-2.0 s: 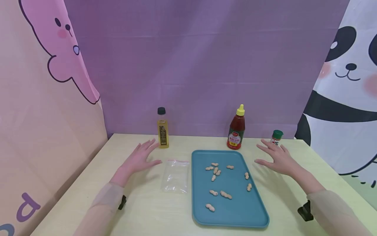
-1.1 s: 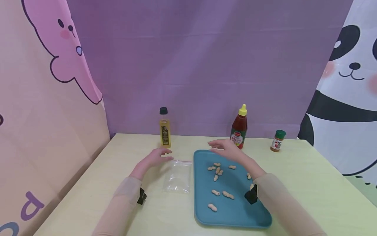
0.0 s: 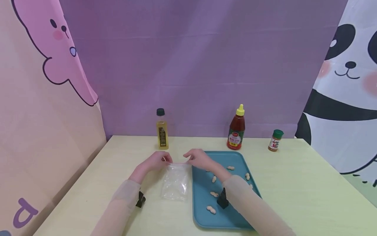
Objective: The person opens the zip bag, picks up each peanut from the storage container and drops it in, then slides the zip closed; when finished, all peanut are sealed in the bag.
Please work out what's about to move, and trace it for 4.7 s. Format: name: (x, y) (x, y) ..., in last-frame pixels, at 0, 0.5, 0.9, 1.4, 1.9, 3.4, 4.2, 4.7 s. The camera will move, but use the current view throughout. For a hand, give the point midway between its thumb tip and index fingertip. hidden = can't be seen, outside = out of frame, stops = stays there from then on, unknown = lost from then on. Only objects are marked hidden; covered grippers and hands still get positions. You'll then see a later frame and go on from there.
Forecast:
clear plastic zip bag: (176, 181) (173, 174) (174, 170) (176, 169) (178, 165) (179, 159) (178, 158) (177, 157)
left hand: (178, 161) (181, 152) (182, 147) (187, 152) (187, 150) (180, 151) (188, 149) (189, 151)

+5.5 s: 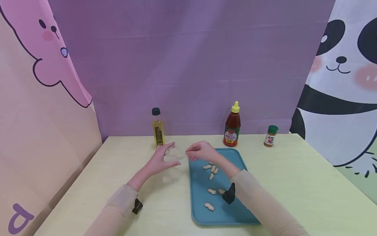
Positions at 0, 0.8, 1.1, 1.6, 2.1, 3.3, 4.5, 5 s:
peanut in shell: (244, 172) (244, 172) (244, 172) (244, 173) (241, 174) (234, 166) (188, 155) (182, 159)
right hand: (193, 151) (232, 152) (243, 159) (246, 168) (243, 167) (239, 164) (195, 154) (188, 157)

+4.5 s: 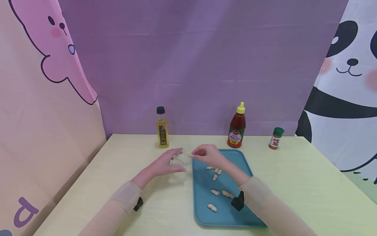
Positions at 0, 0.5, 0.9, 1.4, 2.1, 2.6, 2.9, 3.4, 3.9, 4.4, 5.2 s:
peanut in shell: (251, 186) (251, 186) (251, 186) (251, 186) (251, 186) (251, 186) (251, 187) (245, 184) (244, 184) (245, 186) (227, 170)
right hand: (198, 155) (192, 157) (192, 157) (202, 154) (238, 164) (249, 173) (254, 181) (249, 182) (250, 182) (251, 185) (233, 169)

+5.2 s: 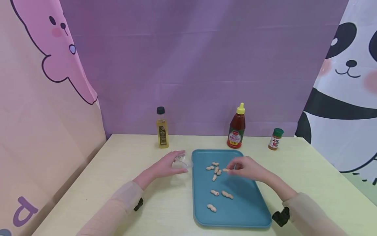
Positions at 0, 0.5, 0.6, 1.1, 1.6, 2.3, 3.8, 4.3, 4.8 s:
peanut in shell: (226, 170) (207, 162) (204, 161) (190, 161) hidden hidden hidden hidden hidden
right hand: (232, 169) (214, 162) (211, 161) (197, 160) (194, 161) (207, 154) (233, 165) stops

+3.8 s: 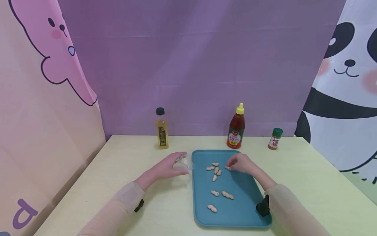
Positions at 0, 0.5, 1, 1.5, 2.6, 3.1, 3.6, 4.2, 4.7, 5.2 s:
peanut in shell: (229, 168) (228, 168) (227, 168) (223, 158) (190, 156) (187, 162) hidden hidden hidden hidden
right hand: (233, 165) (235, 164) (234, 166) (228, 157) (197, 156) (195, 160) (198, 158) (216, 154) (222, 160) (221, 162)

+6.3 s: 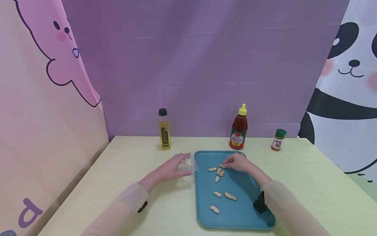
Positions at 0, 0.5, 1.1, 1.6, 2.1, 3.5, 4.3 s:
peanut in shell: (222, 166) (224, 166) (222, 159) (202, 157) (190, 163) hidden hidden
right hand: (229, 164) (230, 165) (228, 157) (209, 156) (198, 161) (223, 159) (227, 171)

